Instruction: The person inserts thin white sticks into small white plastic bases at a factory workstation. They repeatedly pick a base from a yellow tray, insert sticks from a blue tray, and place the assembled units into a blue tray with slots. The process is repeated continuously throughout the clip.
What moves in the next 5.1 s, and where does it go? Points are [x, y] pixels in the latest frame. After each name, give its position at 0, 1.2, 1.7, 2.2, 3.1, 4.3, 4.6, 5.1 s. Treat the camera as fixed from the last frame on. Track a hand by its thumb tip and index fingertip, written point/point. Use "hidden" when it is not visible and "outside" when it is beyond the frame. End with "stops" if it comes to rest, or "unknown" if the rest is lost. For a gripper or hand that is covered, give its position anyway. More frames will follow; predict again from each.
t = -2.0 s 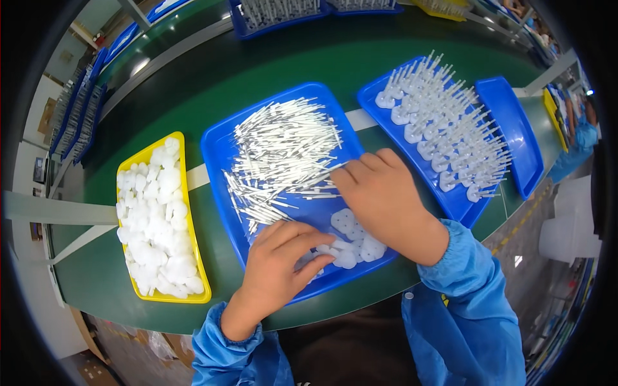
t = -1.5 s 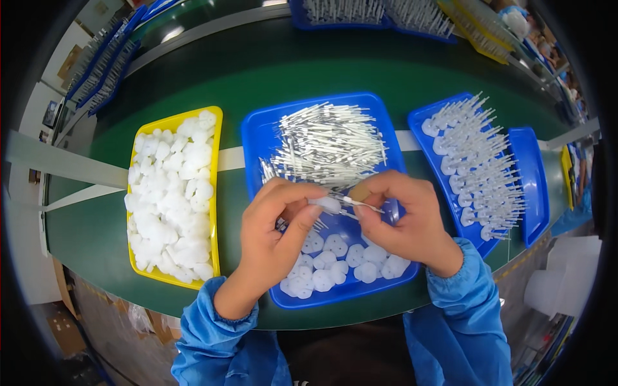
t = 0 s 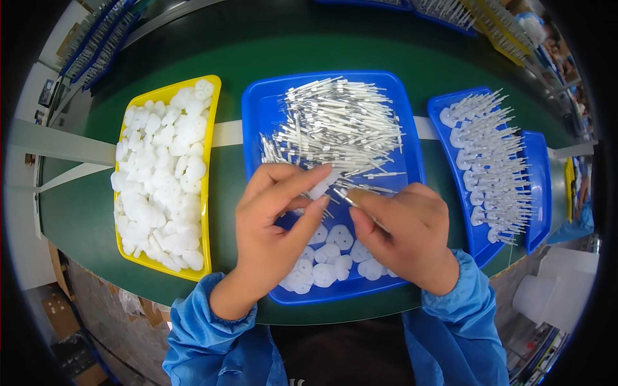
white plastic base: [323, 185] [314, 196] [329, 196] [334, 203] [332, 211] [331, 208] [321, 200] [323, 192]
thin white stick: [351, 202] [363, 216] [370, 214] [349, 201] hidden [344, 244] [328, 237] [338, 230]
thin white stick: hidden hidden hidden hidden hidden hidden [374, 193] [358, 209]
left hand: [317, 202]/[321, 167] [313, 200]/[313, 172] [323, 209]/[332, 175] [325, 215]/[338, 184] [345, 230]/[340, 185] [333, 225]/[340, 195] [322, 208]/[328, 172] [322, 204]/[328, 170]
right hand: [355, 213]/[353, 197] [348, 225]/[354, 215] [350, 218]/[355, 206] [349, 208]/[358, 204] [365, 225]/[348, 208] [387, 210]/[386, 201] [372, 201]/[378, 193] [355, 219]/[353, 201]

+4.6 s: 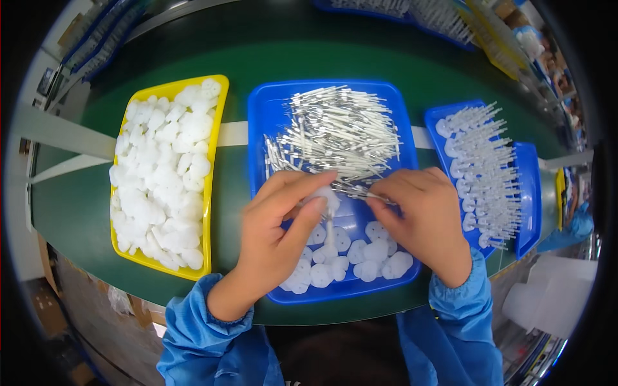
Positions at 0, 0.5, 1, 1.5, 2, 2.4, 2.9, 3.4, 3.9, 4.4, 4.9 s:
white plastic base: [324, 201] [326, 193] [335, 200] [340, 210] [339, 214] [341, 214] [348, 217] [328, 203] [331, 200] [330, 197] [340, 205]
thin white stick: [330, 236] [340, 229] [351, 231] [355, 233] hidden hidden hidden [314, 240] [334, 235] [343, 229] [349, 236]
thin white stick: [373, 196] [359, 210] [355, 207] [351, 207] hidden hidden hidden hidden [351, 233] [348, 223] [355, 234]
thin white stick: hidden hidden hidden hidden hidden hidden hidden hidden [370, 214] [357, 209] [356, 208]
left hand: [324, 208]/[333, 174] [324, 204]/[332, 172] [329, 214]/[344, 182] [330, 223]/[346, 191] [345, 236]/[347, 192] [346, 237]/[345, 178] [352, 240]/[358, 189] [317, 212]/[332, 179] [322, 221]/[340, 175] [322, 214]/[338, 181] [325, 219]/[348, 187]
right hand: [371, 203]/[378, 196] [354, 220]/[354, 203] [352, 217]/[356, 213] [351, 219]/[357, 210] [367, 228]/[356, 207] [369, 231]/[351, 212] [380, 212]/[368, 194] [383, 196]/[382, 192] [367, 220]/[362, 206] [358, 220]/[361, 208] [351, 221]/[361, 215]

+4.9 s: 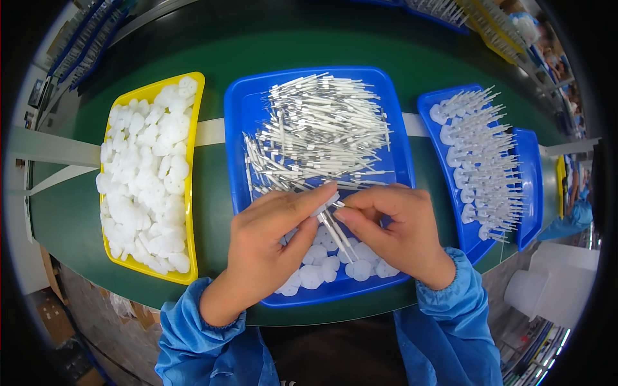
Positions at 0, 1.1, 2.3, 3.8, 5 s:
white plastic base: [324, 204] [332, 208] [348, 213] [465, 228] hidden
thin white stick: [335, 236] hidden [350, 184] [473, 230] hidden
thin white stick: [342, 234] hidden [360, 185] [473, 234] hidden
left hand: [310, 219]/[331, 184] [330, 233]/[329, 186] [321, 231]/[347, 182] [310, 245]/[327, 227] [300, 195]/[305, 171]
right hand: [338, 220]/[348, 213] [375, 220]/[357, 200] [361, 219]/[363, 207] [468, 239]/[474, 241] [377, 200]/[380, 193]

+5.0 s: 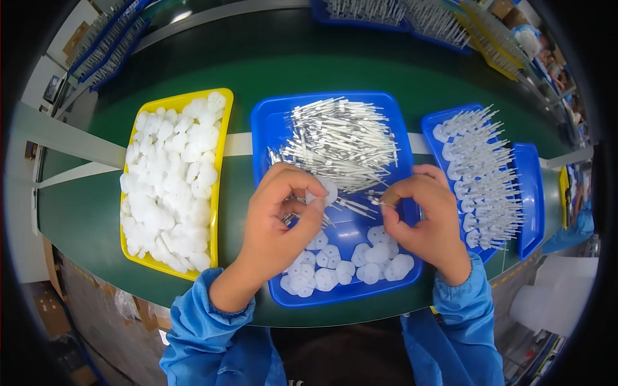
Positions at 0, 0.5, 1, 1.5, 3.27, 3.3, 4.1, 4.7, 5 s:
white plastic base: [323, 191] [324, 201] [321, 210] [315, 206] [333, 201] [333, 201] [335, 209] [341, 216] [348, 217]
thin white stick: [383, 203] [359, 209] [349, 211] [353, 215] [370, 220] [370, 220] [347, 205] [345, 219] [344, 226]
left hand: [319, 203]/[324, 182] [328, 211]/[329, 184] [331, 208]/[332, 202] [325, 205]/[333, 180] [327, 214]/[337, 186] [328, 215]/[337, 186] [329, 224]/[335, 193] [344, 234]/[348, 193] [352, 238]/[350, 186]
right hand: [386, 209]/[389, 202] [354, 215]/[355, 202] [355, 218]/[361, 209] [352, 225]/[355, 212] [347, 221]/[352, 211] [346, 222]/[351, 212] [344, 214]/[350, 207] [368, 229]/[354, 212] [371, 226]/[357, 203]

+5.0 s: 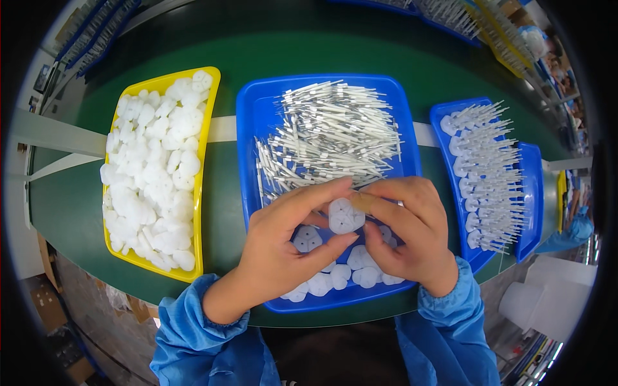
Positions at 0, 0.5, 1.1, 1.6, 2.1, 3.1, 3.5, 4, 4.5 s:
white plastic base: [346, 215] [329, 206] [335, 202] [335, 199] [336, 202] [342, 212] [346, 215] [328, 206] [327, 194]
thin white stick: [341, 226] [338, 239] [366, 234] [352, 226] [352, 235] hidden hidden [320, 246] [337, 235]
thin white stick: hidden hidden [368, 214] [373, 218] [351, 207] hidden hidden [337, 245] [356, 225]
left hand: [348, 238]/[349, 181] [325, 219]/[338, 194] [331, 217]/[340, 178] [325, 213]/[342, 184] [327, 219]/[343, 186] [345, 238]/[345, 191] [346, 240]/[347, 182] [323, 212]/[334, 190] [317, 224]/[345, 167]
right hand: [370, 225]/[356, 201] [391, 209]/[383, 193] [361, 218]/[361, 201] [360, 223]/[364, 206] [348, 220]/[357, 215] [370, 230]/[362, 203] [375, 224]/[358, 200] [369, 219]/[360, 206] [379, 211]/[379, 198]

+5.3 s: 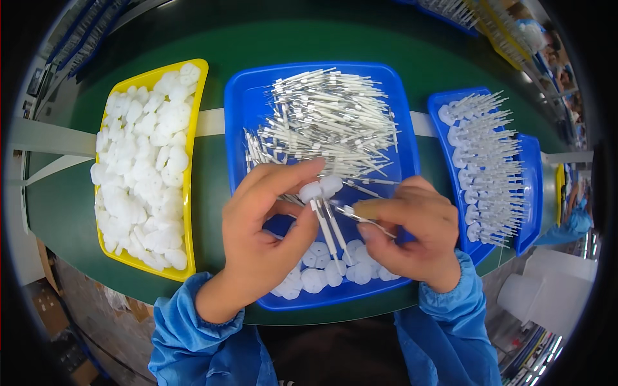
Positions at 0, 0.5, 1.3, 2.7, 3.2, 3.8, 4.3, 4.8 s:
white plastic base: [321, 188] [319, 186] [328, 192] [337, 207] [341, 209] [349, 220] stops
thin white stick: [326, 233] [325, 231] [340, 232] hidden hidden hidden hidden hidden
thin white stick: [367, 221] [370, 208] [347, 200] hidden hidden hidden hidden hidden
left hand: [305, 210]/[318, 163] [306, 209]/[319, 167] [316, 211]/[331, 177] [334, 232]/[347, 179] [335, 237]/[348, 174] [338, 245]/[357, 184] [339, 244]/[362, 184] [337, 245]/[365, 186]
right hand: [361, 222]/[360, 206] [362, 214]/[363, 198] [342, 217]/[348, 210] [378, 219]/[353, 197] [380, 225]/[353, 203] [385, 231]/[363, 204] [384, 238]/[361, 213] [395, 237]/[380, 215]

